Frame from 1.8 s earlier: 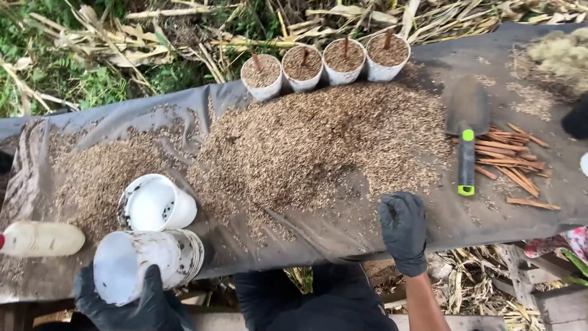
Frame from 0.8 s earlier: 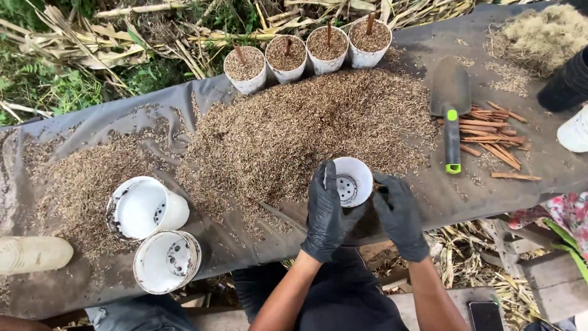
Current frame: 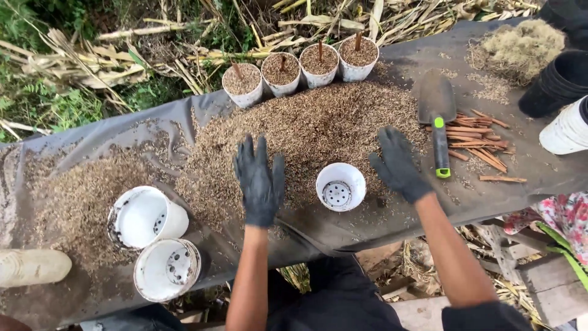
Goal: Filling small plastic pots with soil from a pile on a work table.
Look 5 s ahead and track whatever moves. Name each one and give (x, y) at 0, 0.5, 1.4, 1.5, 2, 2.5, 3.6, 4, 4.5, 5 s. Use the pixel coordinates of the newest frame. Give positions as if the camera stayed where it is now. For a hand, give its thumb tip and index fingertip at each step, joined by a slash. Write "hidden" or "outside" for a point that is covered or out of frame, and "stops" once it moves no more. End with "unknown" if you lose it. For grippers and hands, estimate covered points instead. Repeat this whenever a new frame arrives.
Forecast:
left hand: (283, 152)/(264, 134) (303, 119)/(293, 102) (316, 117)/(312, 93) (316, 123)/(314, 101) (315, 137)/(316, 122) (315, 134)/(315, 126) (314, 136)/(316, 123) stops
right hand: (367, 157)/(376, 133) (341, 119)/(342, 94) (318, 153)/(320, 118) (319, 152)/(321, 121) (322, 156)/(322, 126) (328, 153)/(325, 126) (332, 154)/(331, 136) stops

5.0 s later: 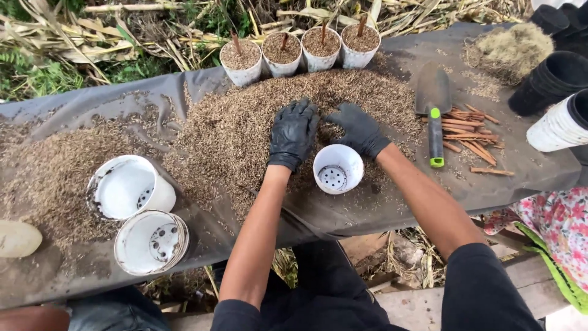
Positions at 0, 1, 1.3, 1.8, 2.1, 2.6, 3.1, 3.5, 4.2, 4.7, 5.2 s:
white plastic pot: (338, 169) (352, 141) (356, 122) (359, 117) (358, 132) (353, 130) (350, 136) (349, 127) (352, 128) (350, 139) (349, 155)
left hand: (317, 117)/(315, 104) (367, 161)/(342, 113) (377, 138)/(337, 86) (382, 126)/(337, 78) (365, 118)/(351, 85) (337, 100)/(343, 92) (332, 103)/(339, 91) (327, 101)/(326, 83) (364, 147)/(351, 109) (367, 152)/(336, 107) (371, 166)/(333, 122)
right hand: (325, 144)/(326, 120) (348, 102)/(359, 79) (363, 82)/(377, 64) (351, 92)/(367, 69) (358, 93)/(370, 73) (351, 97)/(357, 81) (354, 100)/(344, 111) (365, 93)/(350, 97) (370, 133)/(375, 104) (359, 166)/(357, 116) (359, 140)/(352, 106)

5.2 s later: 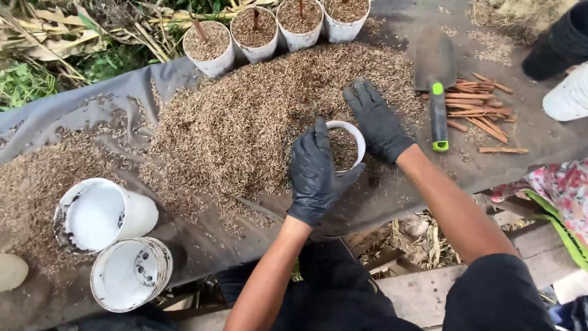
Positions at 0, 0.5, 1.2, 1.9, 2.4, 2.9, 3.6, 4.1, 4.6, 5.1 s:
left hand: (364, 164)/(317, 116) (365, 168)/(323, 124) (309, 118)/(293, 91) (307, 108)/(301, 87) (309, 115)/(300, 88) (311, 116)/(301, 88) (309, 116)/(301, 90) (318, 112)/(315, 84) (357, 186)/(334, 121) (356, 178)/(324, 123)
right hand: (352, 125)/(341, 88) (346, 119)/(347, 83) (331, 111)/(315, 100) (328, 122)/(330, 107) (324, 127)/(325, 108) (327, 124)/(325, 108) (328, 116)/(319, 105) (320, 116)/(316, 107) (328, 117)/(320, 106) (326, 106)/(330, 97)

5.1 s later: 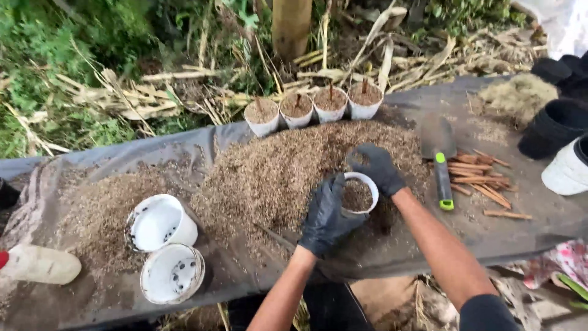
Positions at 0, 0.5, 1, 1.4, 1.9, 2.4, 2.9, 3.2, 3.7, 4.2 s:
left hand: (368, 217)/(343, 168) (379, 204)/(331, 155) (380, 202)/(326, 156) (377, 206)/(328, 159) (374, 209)/(340, 172) (375, 208)/(334, 171) (373, 210)/(334, 176) (364, 208)/(328, 177) (366, 209)/(334, 183) (362, 210)/(338, 182)
right hand: (347, 161)/(350, 154) (356, 139)/(360, 137) (348, 156)/(350, 153) (345, 164)/(348, 159) (348, 173)/(351, 169) (361, 164)/(355, 171) (357, 163)/(349, 166) (356, 166)/(354, 166) (348, 147)/(355, 148) (387, 146)/(389, 155)

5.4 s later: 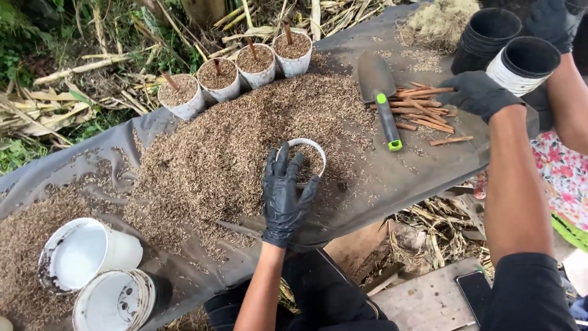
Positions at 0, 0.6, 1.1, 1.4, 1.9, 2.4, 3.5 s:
brown stick cutting: (430, 91) (411, 83) (380, 89) (308, 144) (299, 153) stops
left hand: (314, 177)/(300, 152) (316, 172)/(289, 151) (319, 171)/(273, 141) (321, 172)/(277, 142) (319, 172)/(277, 142) (316, 175)/(278, 144) (308, 180)/(299, 156)
right hand: (436, 99)/(437, 90) (419, 87)/(416, 80) (385, 78)/(384, 77) (308, 139)/(310, 133) (294, 152)/(299, 148) (302, 157)/(301, 133) (306, 178)/(306, 150)

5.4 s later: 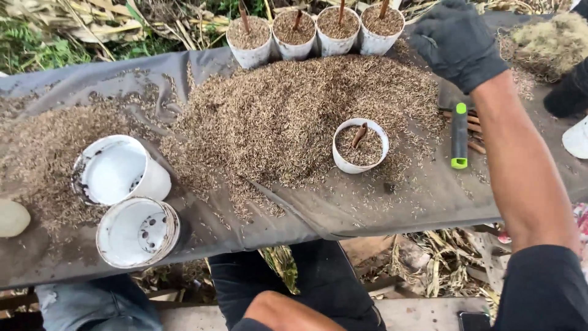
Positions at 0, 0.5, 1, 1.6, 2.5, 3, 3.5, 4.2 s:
right hand: (407, 36)/(411, 35) (402, 90)/(400, 80) (358, 171)/(370, 143) (356, 178)/(361, 142) (357, 173)/(362, 155) (355, 175)/(367, 163) (365, 165)/(372, 166) (357, 177)/(367, 147)

